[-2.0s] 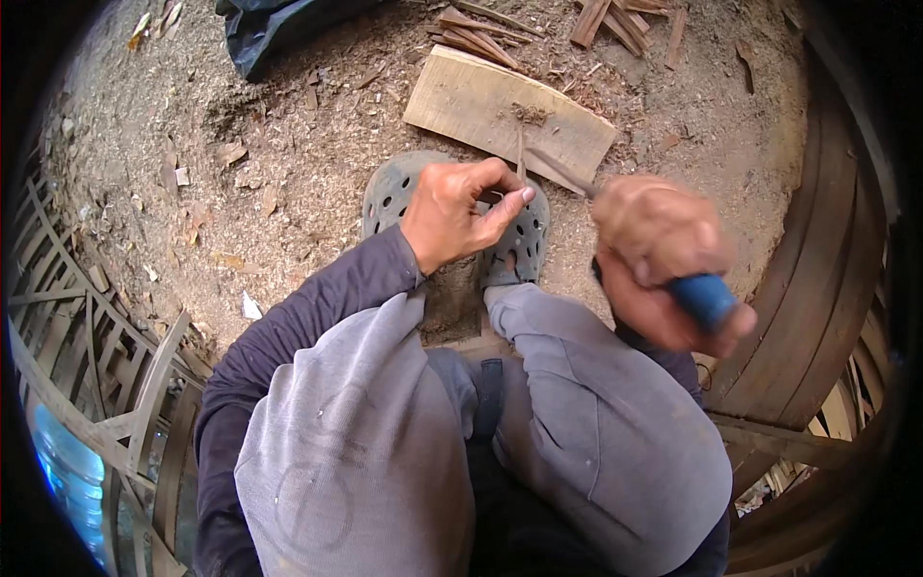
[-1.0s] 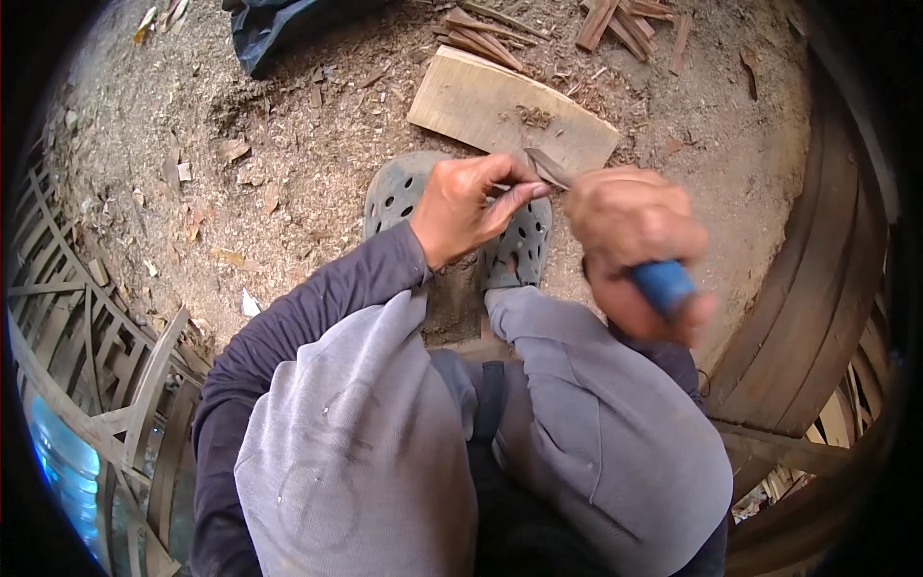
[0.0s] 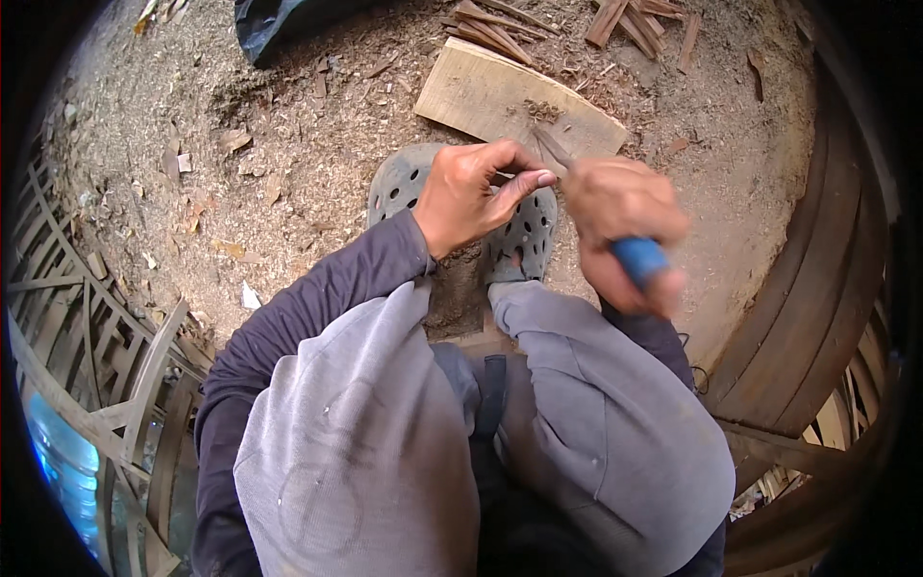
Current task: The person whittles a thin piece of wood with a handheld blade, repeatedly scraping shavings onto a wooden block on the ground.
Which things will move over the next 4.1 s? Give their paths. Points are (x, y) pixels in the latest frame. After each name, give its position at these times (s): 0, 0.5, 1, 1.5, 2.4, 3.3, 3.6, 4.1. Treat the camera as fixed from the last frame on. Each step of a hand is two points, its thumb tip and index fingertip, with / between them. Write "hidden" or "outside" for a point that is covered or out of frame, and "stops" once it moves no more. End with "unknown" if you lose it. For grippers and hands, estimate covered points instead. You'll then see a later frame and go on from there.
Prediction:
blue-handled chisel: (637, 258) (700, 258) (697, 303) (648, 269) (631, 244) (730, 273) (733, 246) (621, 204)
thin wooden stick: (541, 151) (537, 146) (536, 148) (537, 150) (535, 147) (539, 151) (528, 134) (530, 163)
left hand: (541, 172)/(531, 165) (540, 179)/(530, 165) (541, 175)/(534, 166) (539, 176)/(532, 167) (539, 182)/(532, 170) (515, 181)/(512, 168) (486, 164)/(484, 134) (501, 159)/(507, 140)
right hand: (659, 261)/(597, 218) (751, 294)/(652, 229) (734, 333)/(634, 251) (702, 315)/(610, 242) (687, 289)/(603, 224) (772, 327)/(694, 244) (781, 303)/(698, 222) (558, 171)/(565, 139)

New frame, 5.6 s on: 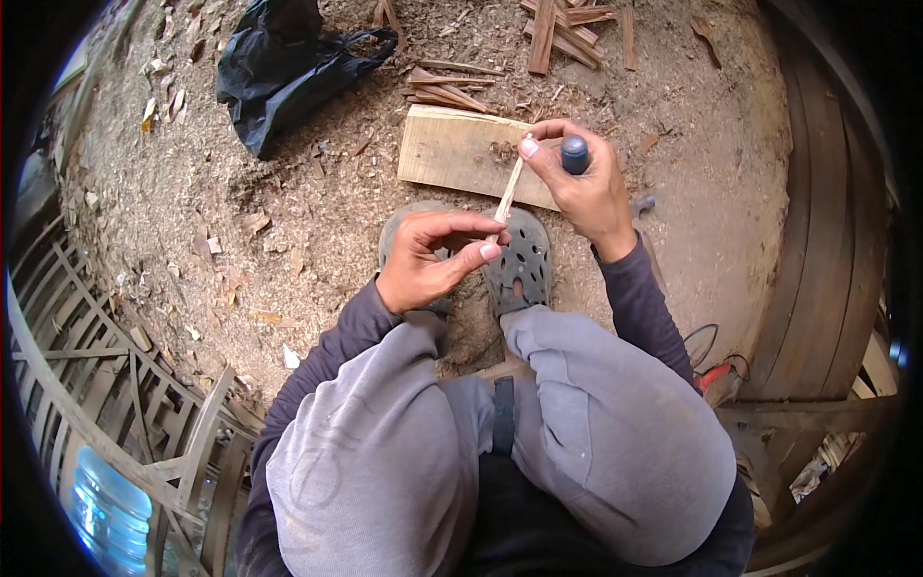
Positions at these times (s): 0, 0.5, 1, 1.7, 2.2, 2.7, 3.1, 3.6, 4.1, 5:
blue-handled chisel: (574, 154) (637, 157) (676, 185) (720, 242) (636, 207) (619, 210) (589, 228) (653, 244) (638, 247) (690, 231)
left hand: (489, 242)/(498, 218) (501, 233)/(499, 220) (493, 215)/(486, 214) (516, 217)/(508, 213) (510, 207)/(503, 204) (512, 216)/(504, 213) (509, 206)/(503, 203) (507, 209)/(501, 207) (512, 219)/(505, 211) (491, 231)/(492, 219)
right hand: (523, 144)/(529, 134) (590, 128)/(589, 109) (774, 245)/(653, 169) (805, 344)/(677, 240) (743, 244)/(603, 188) (735, 281)/(604, 218) (683, 297)/(570, 236) (711, 301)/(602, 233) (702, 278)/(597, 231) (766, 270)/(650, 227)

